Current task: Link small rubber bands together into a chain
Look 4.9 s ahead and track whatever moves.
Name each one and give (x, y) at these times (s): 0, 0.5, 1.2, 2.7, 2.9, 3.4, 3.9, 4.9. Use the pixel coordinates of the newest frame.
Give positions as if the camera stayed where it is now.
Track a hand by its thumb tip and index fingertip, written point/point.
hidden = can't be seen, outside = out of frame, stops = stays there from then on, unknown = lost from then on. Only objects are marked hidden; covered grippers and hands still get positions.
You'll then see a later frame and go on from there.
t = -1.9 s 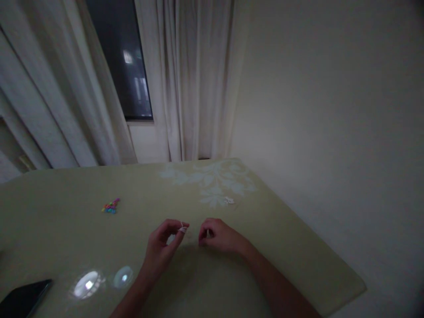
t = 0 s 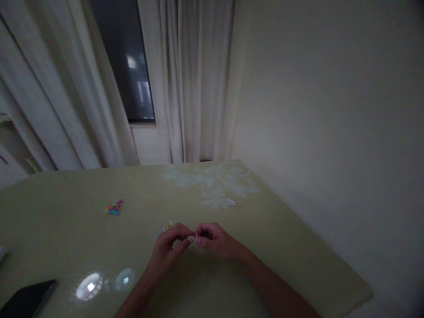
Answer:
white rubber band: (191, 238) (182, 228) hidden (174, 227) (167, 222) hidden hidden hidden
left hand: (193, 237)/(194, 236) (182, 228)/(183, 225) (163, 235)/(169, 239) (172, 225)/(174, 224) (166, 223)/(167, 220) (163, 232)/(169, 235) (163, 241)/(174, 243) (187, 231)/(189, 232)
right hand: (195, 240)/(197, 242) (195, 230)/(197, 232) (200, 227)/(200, 229) (213, 236)/(212, 235) (216, 243)/(213, 243) (214, 244)/(213, 244) (213, 243)/(213, 243) (194, 235)/(197, 236)

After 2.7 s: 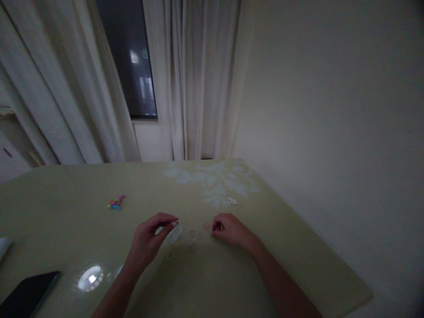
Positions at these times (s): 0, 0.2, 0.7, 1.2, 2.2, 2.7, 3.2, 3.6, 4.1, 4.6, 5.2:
pale green rubber band: (170, 255) (170, 255) (170, 255) (170, 255) (172, 259) (173, 261) hidden hidden hidden (194, 233) hidden
left hand: (173, 222)/(176, 221) (168, 219)/(169, 217) (165, 228)/(170, 232) (164, 237)/(175, 239) (188, 228)/(190, 229) (164, 222)/(166, 224) (166, 219)/(172, 220) (182, 227)/(185, 227) (182, 228)/(186, 228) (192, 233)/(192, 234) (157, 212)/(155, 211)
right hand: (214, 234)/(213, 233) (216, 240)/(214, 241) (215, 242)/(213, 241) (214, 241)/(213, 240) (195, 232)/(199, 233) (178, 264)/(174, 261) (176, 265)/(179, 257) (180, 263)/(183, 255) (180, 272)/(183, 264) (193, 229)/(196, 234) (187, 248)/(190, 235)

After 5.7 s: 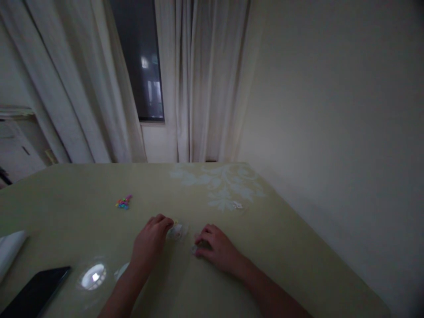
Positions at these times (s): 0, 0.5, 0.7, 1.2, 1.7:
small rubber band chain: hidden hidden (199, 232) (200, 233) (208, 223)
left hand: (169, 223)/(173, 227) (172, 224)/(177, 225) (193, 231)/(196, 231) (200, 233)/(200, 235) (179, 219)/(178, 223)
right hand: (194, 254)/(194, 244) (196, 245)/(195, 245) (200, 229)/(200, 232) (201, 229)/(201, 231) (208, 220)/(208, 224)

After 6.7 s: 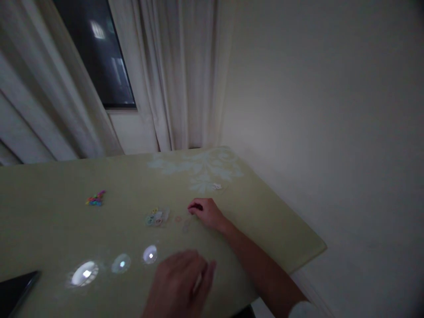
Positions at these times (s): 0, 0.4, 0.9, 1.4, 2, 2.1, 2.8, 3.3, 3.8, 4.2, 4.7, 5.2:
small rubber band chain: (189, 210) (194, 203) (187, 209) (179, 216) (181, 214) (181, 214) (181, 213) (196, 206) (193, 209) hidden hidden hidden
left hand: (200, 246)/(199, 254) (178, 232)/(188, 234) (178, 221)/(181, 225) (179, 214)/(179, 217) (180, 216)/(180, 218) (180, 216)/(180, 217) (177, 216)/(179, 214) (173, 223)/(178, 223) (174, 221)/(180, 223) (177, 215)/(178, 218) (175, 212)/(176, 217) (176, 212)/(174, 214)
right hand: (190, 210)/(187, 210) (194, 202)/(193, 203) (184, 208)/(187, 208) (177, 217)/(182, 216) (181, 213)/(181, 213) (181, 212)/(181, 213) (182, 212)/(179, 213) (196, 205)/(193, 207) (194, 208)/(192, 210) (193, 209)/(192, 210) (191, 206)/(188, 207) (190, 207)/(189, 209)

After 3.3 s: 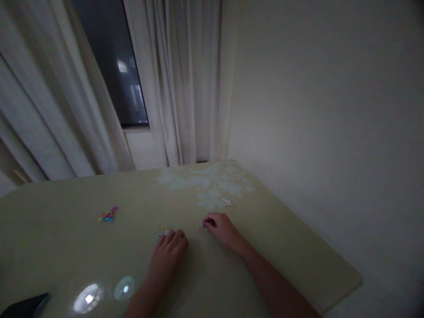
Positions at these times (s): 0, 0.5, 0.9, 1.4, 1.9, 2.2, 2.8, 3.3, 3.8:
small rubber band chain: (205, 223) (202, 227) hidden hidden hidden (191, 230) stops
left hand: (180, 243)/(186, 243) (182, 240)/(188, 243) (186, 233)/(186, 238) (184, 231)/(184, 235) (184, 231)/(182, 233) (188, 234)/(188, 234) (186, 233)/(184, 233) (185, 233)/(183, 233) (188, 233)/(187, 234)
right hand: (205, 223)/(201, 225) (203, 225)/(200, 228) (202, 227)/(200, 228) (199, 223)/(196, 224) (199, 224)/(197, 227) (192, 229)/(192, 231) (190, 227)/(191, 230) (189, 231)/(187, 233) (191, 229)/(190, 231)

